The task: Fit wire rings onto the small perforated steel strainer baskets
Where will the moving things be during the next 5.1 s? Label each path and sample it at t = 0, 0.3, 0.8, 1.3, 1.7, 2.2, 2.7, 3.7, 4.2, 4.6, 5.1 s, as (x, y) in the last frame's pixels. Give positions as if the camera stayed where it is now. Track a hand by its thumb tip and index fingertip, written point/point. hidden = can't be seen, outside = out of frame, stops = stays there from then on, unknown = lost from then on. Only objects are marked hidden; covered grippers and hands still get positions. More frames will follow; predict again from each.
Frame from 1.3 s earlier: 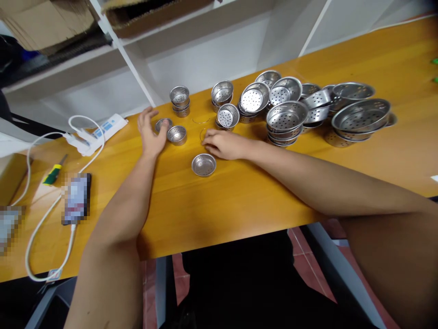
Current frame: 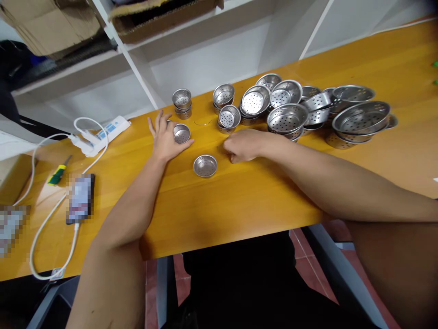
thin wire ring: (223, 146) (223, 147) (219, 145) hidden hidden hidden (222, 141) (209, 128) (194, 121) (187, 123) (187, 124)
left hand: (195, 142)/(180, 127) (194, 142)/(182, 123) (196, 142)/(185, 121) (195, 144)/(186, 123) (195, 144)/(186, 123) (196, 143)/(186, 123) (196, 146)/(178, 115) (200, 145)/(185, 122) stops
right hand: (234, 159)/(233, 157) (237, 153)/(235, 157) (227, 151)/(227, 150) (229, 166)/(235, 167) (237, 163)/(234, 164) (235, 164)/(234, 163) (234, 153)/(232, 151) (210, 137)/(215, 133) (193, 123)/(197, 124) (192, 124)/(186, 126) (192, 123)/(187, 126)

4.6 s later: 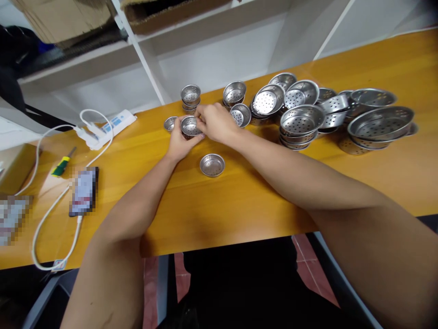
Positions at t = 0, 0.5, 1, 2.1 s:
right hand: (199, 121)/(193, 123) (200, 121)/(194, 122) (199, 120)/(192, 118) (190, 135)/(201, 129)

